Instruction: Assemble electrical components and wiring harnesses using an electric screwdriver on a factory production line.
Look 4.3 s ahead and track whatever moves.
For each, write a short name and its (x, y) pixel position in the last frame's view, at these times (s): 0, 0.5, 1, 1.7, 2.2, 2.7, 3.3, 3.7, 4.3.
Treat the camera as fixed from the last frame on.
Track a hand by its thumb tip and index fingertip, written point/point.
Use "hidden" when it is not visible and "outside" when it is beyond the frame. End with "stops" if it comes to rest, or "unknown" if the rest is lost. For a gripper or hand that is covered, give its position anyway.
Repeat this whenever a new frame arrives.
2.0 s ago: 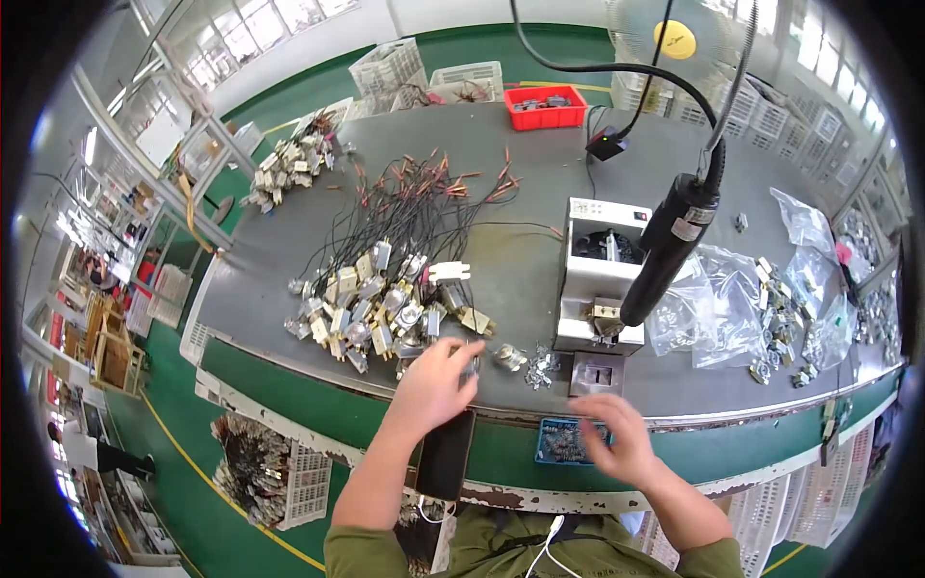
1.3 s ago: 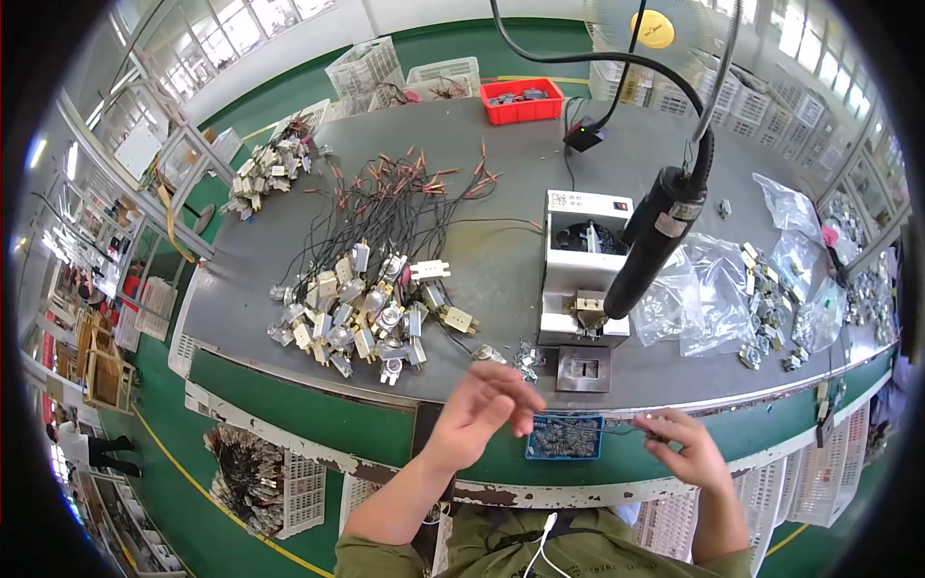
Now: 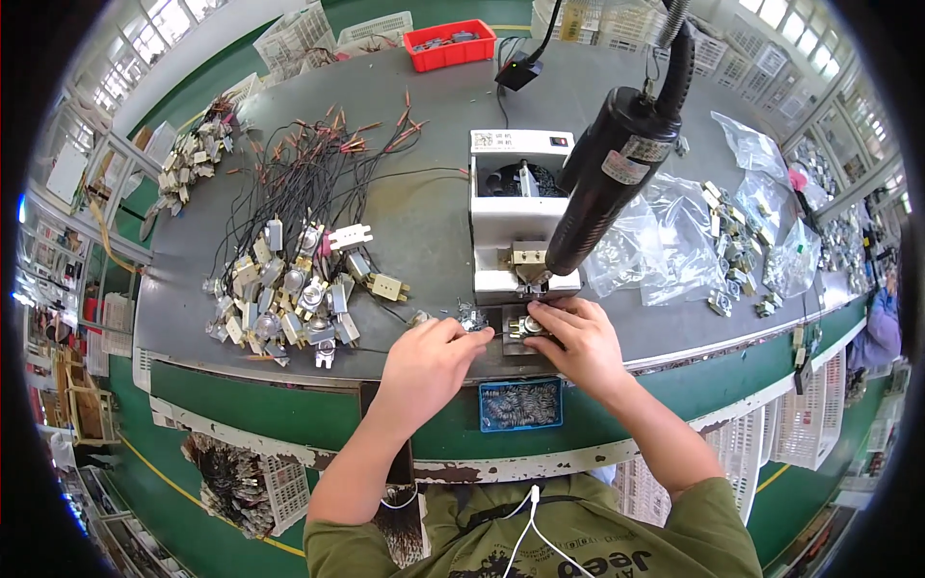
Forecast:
black electric screwdriver: (608, 176) (608, 176) (608, 176) (683, 273) (632, 287) (624, 288) (629, 290) (674, 306) (642, 309)
left hand: (477, 356)/(490, 337) (489, 352)/(499, 334) (525, 345)/(536, 321) (530, 347)/(536, 324) (532, 347)/(537, 324) (534, 345)/(537, 325) (532, 348)/(536, 327) (545, 339)/(544, 328) (531, 348)/(532, 323)
right hand: (535, 343)/(536, 309) (542, 342)/(536, 316) (589, 249)/(656, 181) (738, 288)/(678, 164) (576, 289)/(661, 201) (563, 293)/(628, 205) (578, 317)/(633, 203) (645, 317)/(738, 198) (585, 319)/(704, 202)

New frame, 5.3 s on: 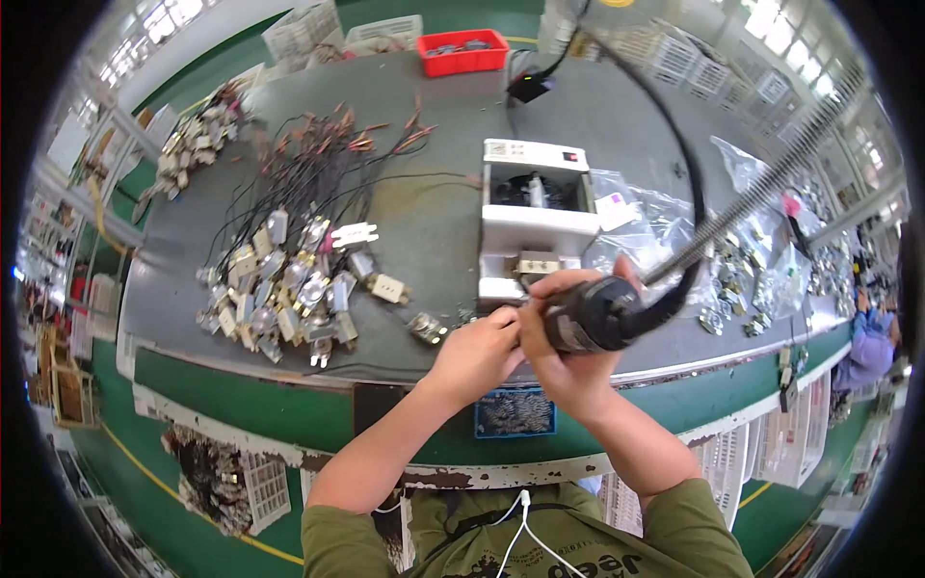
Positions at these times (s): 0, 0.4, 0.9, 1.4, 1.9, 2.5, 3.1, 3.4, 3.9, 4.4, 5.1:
black electric screwdriver: (582, 316) (595, 314) (649, 205) stops
left hand: (525, 355)/(522, 331) (518, 355)/(519, 334) (486, 375)/(491, 347) (492, 386)/(497, 356) (496, 388)/(500, 359) (493, 388)/(497, 359) (490, 388)/(496, 358) stops
right hand: (526, 316)/(613, 246) (534, 322)/(626, 237) (550, 358)/(566, 329) (557, 358)/(562, 348) (596, 340)/(597, 335) (616, 341)/(621, 333) (606, 347)/(614, 336) (611, 332)/(617, 319) (617, 325)/(620, 318) (567, 397)/(582, 386) (533, 427)/(526, 415)

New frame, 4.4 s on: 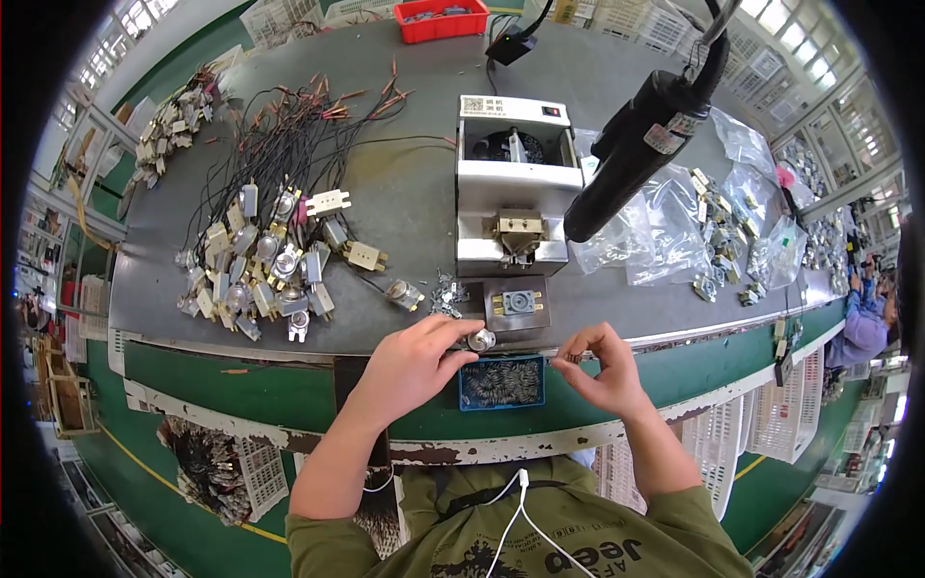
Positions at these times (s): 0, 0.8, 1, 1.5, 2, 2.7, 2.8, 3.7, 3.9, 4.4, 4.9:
right hand: (555, 365)/(571, 354) (520, 398)/(513, 386) (512, 401)/(503, 380) (605, 277)/(619, 290) (584, 240)/(586, 228) (596, 246)/(593, 233) (595, 248)/(594, 240) (566, 315)/(567, 304) (538, 319)/(533, 310) (531, 312)/(528, 304) (499, 359)/(499, 315)

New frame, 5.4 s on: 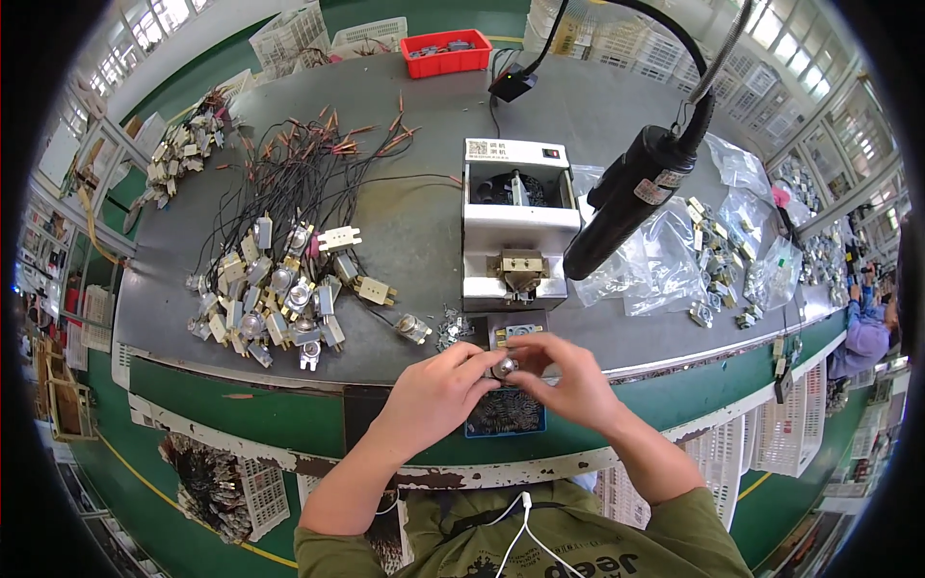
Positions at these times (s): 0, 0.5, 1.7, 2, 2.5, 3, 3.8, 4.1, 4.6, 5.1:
black electric screwdriver: (629, 198) (632, 220) (631, 304) (635, 298) (647, 309) (643, 306) (622, 307) (613, 298) stops
round metal cap with black wire: (504, 368) (523, 334) (521, 338) (522, 333) (526, 339) (525, 333) (520, 336) hidden hidden hidden
left hand: (494, 389)/(500, 356) (514, 350)/(515, 321) (523, 354)/(522, 326) (519, 350)/(519, 324) (519, 353)/(519, 328) (517, 349)/(519, 324) (519, 351)/(521, 325) (522, 351)/(513, 331) (523, 352)/(517, 328) (523, 349)/(521, 322)
right hand: (515, 378)/(513, 343) (577, 235)/(624, 156) (577, 303)/(683, 198) (587, 299)/(675, 196) (600, 308)/(678, 214) (596, 312)/(676, 205) (574, 307)/(676, 198) (564, 291)/(661, 200) (555, 287)/(642, 195) (565, 296)/(650, 198)

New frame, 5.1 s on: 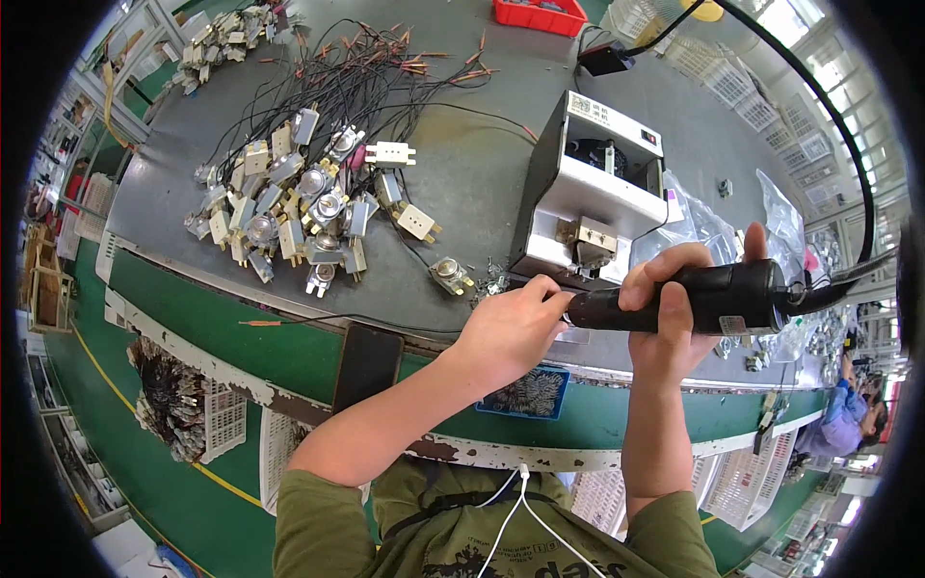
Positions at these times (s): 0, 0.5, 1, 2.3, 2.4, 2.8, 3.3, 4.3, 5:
black electric screwdriver: (687, 301) (684, 304) (683, 305) (691, 287) (760, 310) (721, 243) (710, 242) (714, 251) (707, 239)
right hand: (668, 286)/(753, 218) (667, 294)/(756, 219) (664, 292)/(754, 220) (617, 280)/(736, 196) (697, 269)/(810, 209) (675, 213)/(770, 174) (660, 213)/(754, 171) (663, 220)/(763, 183) (658, 211)/(754, 168)

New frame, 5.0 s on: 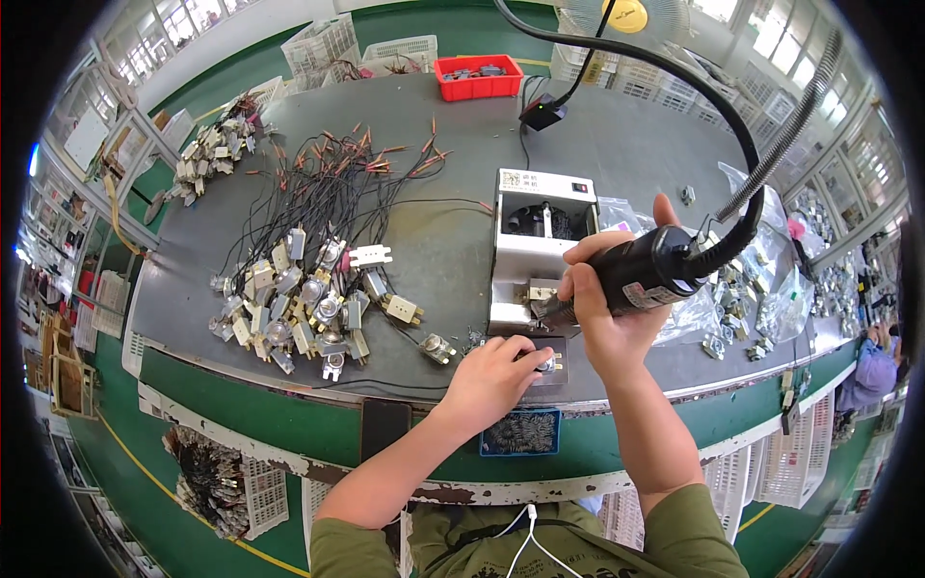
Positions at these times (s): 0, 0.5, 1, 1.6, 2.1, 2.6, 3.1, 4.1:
black electric screwdriver: (626, 275) (648, 311) (656, 332) (675, 353) (677, 361) (677, 362) (679, 371) (640, 327)
right hand: (574, 265)/(661, 192) (581, 310)/(662, 219) (609, 327)/(696, 249) (641, 348)/(741, 265) (653, 360)/(752, 271) (654, 360)/(750, 273) (660, 374)/(758, 283) (591, 327)/(670, 244)

